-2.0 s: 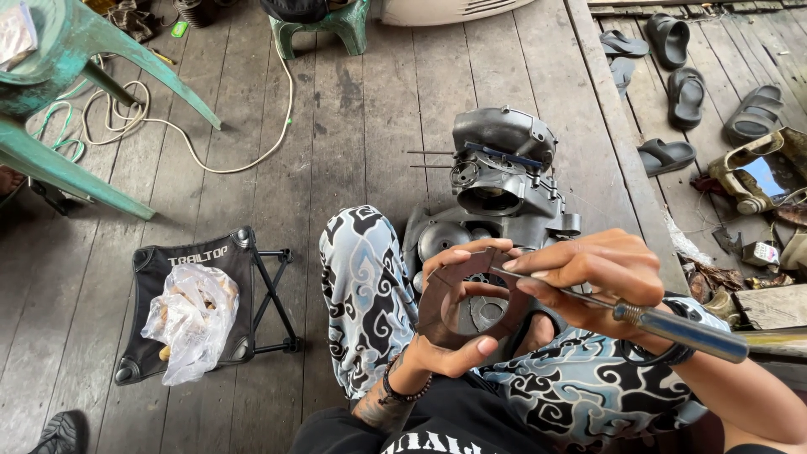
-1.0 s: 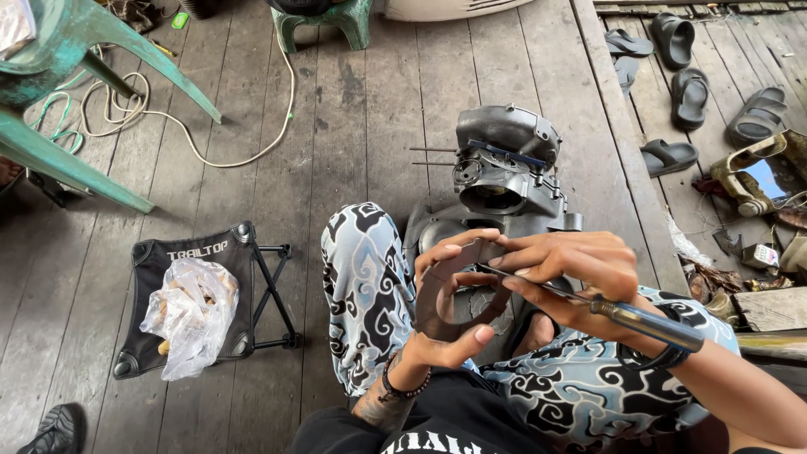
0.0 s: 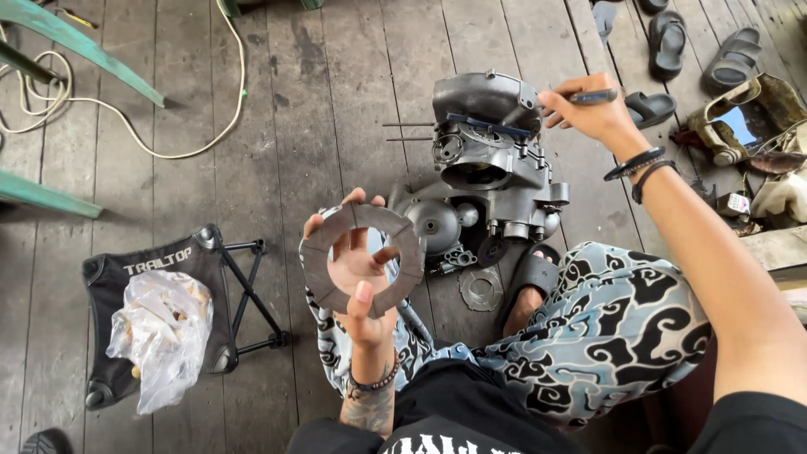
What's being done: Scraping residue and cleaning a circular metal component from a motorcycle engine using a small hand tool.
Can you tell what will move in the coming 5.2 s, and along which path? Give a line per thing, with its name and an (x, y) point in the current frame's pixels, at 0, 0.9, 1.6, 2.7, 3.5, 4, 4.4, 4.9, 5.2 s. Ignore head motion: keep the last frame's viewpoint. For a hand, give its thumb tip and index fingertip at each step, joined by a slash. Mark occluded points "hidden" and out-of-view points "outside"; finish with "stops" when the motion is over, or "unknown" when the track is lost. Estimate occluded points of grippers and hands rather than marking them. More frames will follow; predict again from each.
ring-shaped clutch plate: (361, 260) (347, 238) (350, 236) (375, 252) (423, 255) (436, 249) (430, 265) (444, 261) (446, 257)
metal-handled scraper tool: (567, 100) (558, 78) (534, 96) stops
blue-handled wire brush: (489, 126) (489, 126) (494, 125) (512, 176) (496, 276) (504, 272) (504, 254) (512, 238) (512, 242)
left hand: (370, 283)/(316, 215) (344, 257)/(308, 198) (346, 257)/(315, 198) (387, 278)/(362, 203) (486, 287)/(412, 200) (493, 290)/(416, 199) (442, 341)/(407, 203) (449, 341)/(432, 205) (463, 336)/(432, 199)
right hand: (542, 98)/(545, 108) (543, 69)/(539, 81) (499, 105)/(503, 98) (473, 160)/(463, 170) (470, 247)/(462, 254) (471, 248)/(465, 243) (468, 249)/(469, 251) (493, 236)/(472, 206) (490, 234)/(464, 189)

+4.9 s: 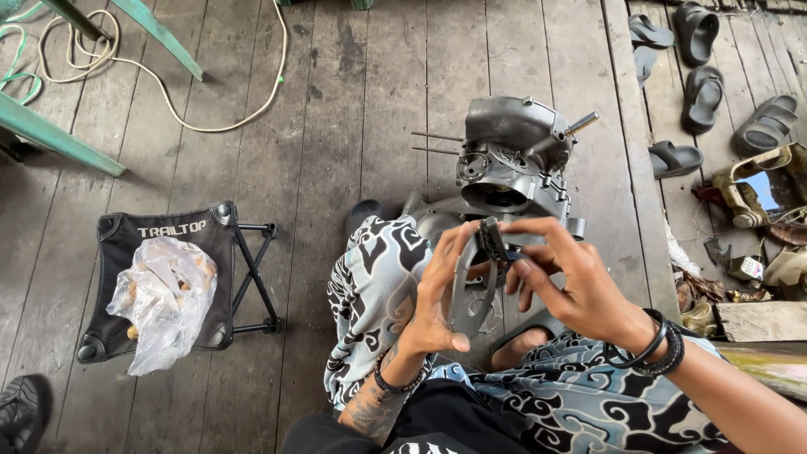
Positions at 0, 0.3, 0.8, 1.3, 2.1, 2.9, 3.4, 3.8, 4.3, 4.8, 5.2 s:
ring-shaped clutch plate: (473, 280) (476, 277) (474, 279) (468, 281) (474, 289) (475, 297) (466, 284) (467, 285) (466, 282) (469, 279) (468, 271)
blue-handled wire brush: (523, 261) (522, 264) (515, 270) (514, 320) (524, 266) (531, 278) (502, 309) (528, 299) (503, 305) (523, 283) (501, 309)
left hand: (468, 357)/(468, 224) (483, 355)/(469, 218) (491, 362)/(468, 220) (476, 362)/(479, 226) (458, 365)/(479, 227) (443, 371)/(487, 239) (414, 323)/(502, 229) (420, 319)/(498, 227) (423, 315)/(501, 225) (421, 299)/(502, 234) (428, 304)/(498, 224)
right hand: (521, 262)/(505, 231) (518, 260)/(500, 214) (510, 270)/(496, 220) (498, 317)/(482, 286) (525, 261)/(495, 231) (516, 280)/(495, 252) (481, 330)/(462, 304) (504, 314)/(484, 278) (482, 325)/(460, 300) (505, 291)/(481, 259) (492, 304)/(455, 290)

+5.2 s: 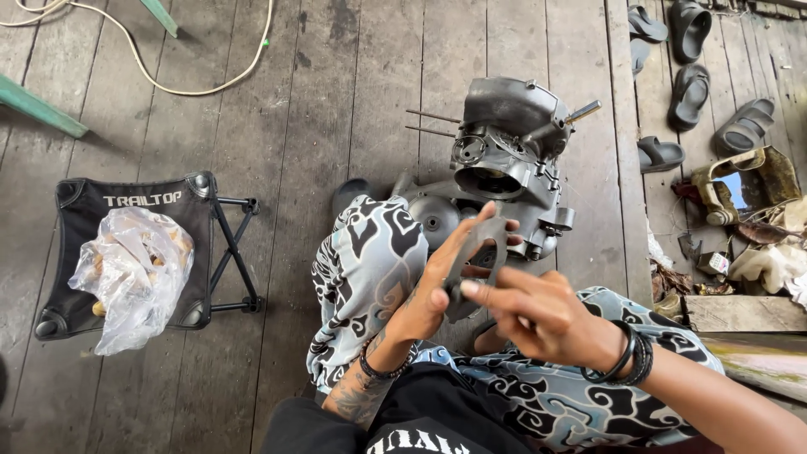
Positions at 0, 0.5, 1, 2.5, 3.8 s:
ring-shaped clutch plate: (475, 267) (454, 262) (436, 254) (452, 263) (493, 290)
blue-handled wire brush: (507, 309) (509, 304) (518, 283) (520, 323) (534, 296)
left hand: (435, 303)/(507, 218) (432, 334)/(453, 194) (409, 328)/(427, 189) (464, 329)/(441, 205) (476, 364)/(511, 229)
right hand: (496, 301)/(459, 286) (503, 295)/(462, 286) (518, 279)/(479, 260) (508, 331)/(483, 293) (524, 295)/(514, 264)

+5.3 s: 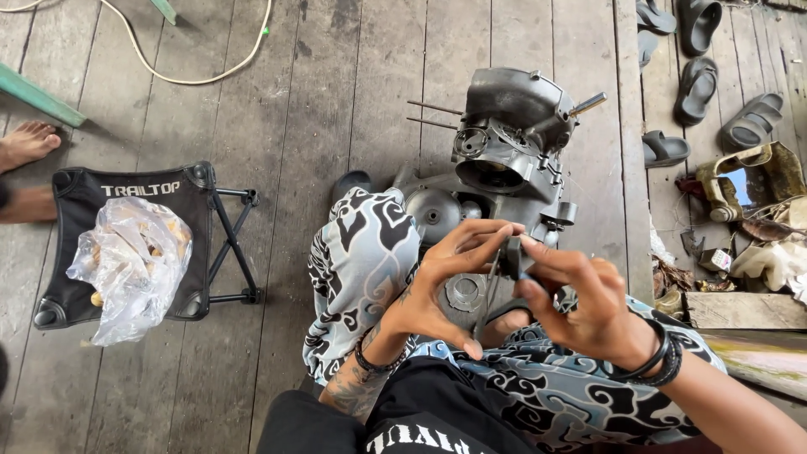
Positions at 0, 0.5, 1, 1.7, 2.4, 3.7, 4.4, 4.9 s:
ring-shaped clutch plate: (493, 285) (486, 287) (485, 287) (484, 289) (475, 272) (476, 277) (475, 276) (479, 283)
blue-handled wire brush: (542, 280) (532, 287) (530, 286) (535, 287) (525, 296) (524, 304) (517, 309) (536, 278)
left hand: (484, 366)/(515, 233) (474, 366)/(509, 233) (479, 365)/(508, 230) (479, 374)/(510, 227) (465, 367)/(499, 216) (471, 369)/(500, 216) (473, 363)/(501, 213) (470, 366)/(507, 224)
right hand: (521, 281)/(534, 246) (512, 289)/(521, 253) (516, 291)/(518, 253) (521, 273)/(534, 241) (513, 287)/(514, 256) (512, 297)/(501, 268) (514, 304)/(493, 280) (519, 276)/(515, 245)

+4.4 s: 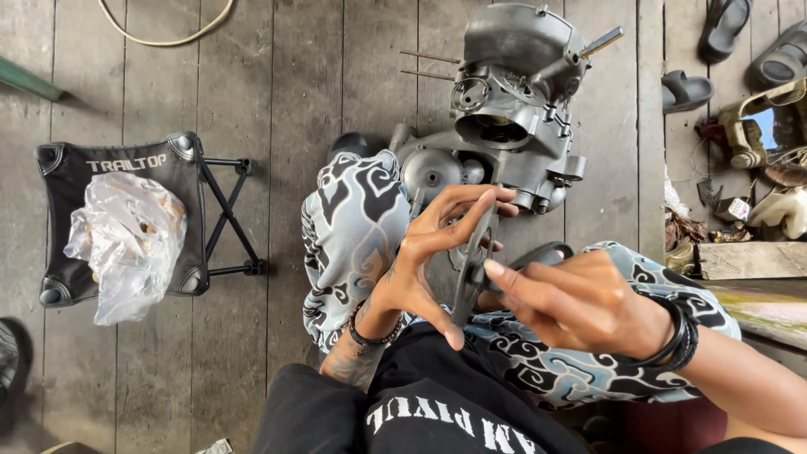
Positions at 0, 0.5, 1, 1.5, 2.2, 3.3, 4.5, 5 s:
ring-shaped clutch plate: (472, 265) (476, 272) (473, 268) (481, 270) (480, 266) (478, 264) (478, 272) (487, 285)
blue-handled wire brush: (520, 294) (541, 261) (519, 303) (540, 267) (539, 266) (546, 260) (531, 312) (546, 286)
left hand: (470, 356)/(500, 194) (467, 360)/(508, 205) (463, 354)/(503, 198) (473, 362)/(511, 206) (473, 353)/(508, 200) (450, 352)/(505, 190) (443, 358)/(516, 200) (469, 370)/(527, 224)
right hand: (517, 287)/(493, 264) (523, 258)/(518, 226) (509, 294)/(487, 270) (514, 264)/(509, 231) (515, 259)/(503, 238) (526, 251)/(507, 220) (533, 314)/(485, 277) (528, 274)/(518, 255)

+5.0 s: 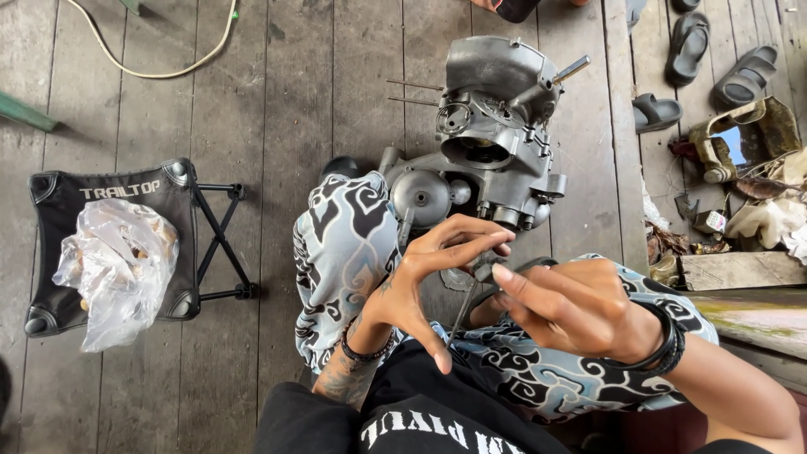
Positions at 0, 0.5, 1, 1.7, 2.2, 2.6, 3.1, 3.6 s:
ring-shaped clutch plate: (472, 296) (450, 276) (301, 266) (262, 237) (260, 240) (394, 274) (462, 315) (475, 286)
blue-handled wire brush: (527, 298) (542, 256) (585, 235) (577, 205) (575, 176) (556, 251) (495, 368) (488, 353)
left hand: (457, 379)/(506, 239) (439, 350)/(475, 210) (267, 357)/(271, 187) (215, 320)/(217, 167) (213, 322)/(217, 168) (379, 349)/(371, 198) (436, 347)/(486, 265) (305, 340)/(289, 332)
right hand: (511, 287)/(499, 268) (529, 249)/(548, 210) (574, 202)/(599, 147) (561, 160)/(573, 118) (565, 128)/(568, 89) (543, 219)/(576, 166) (482, 325)/(477, 310) (498, 301)/(492, 289)

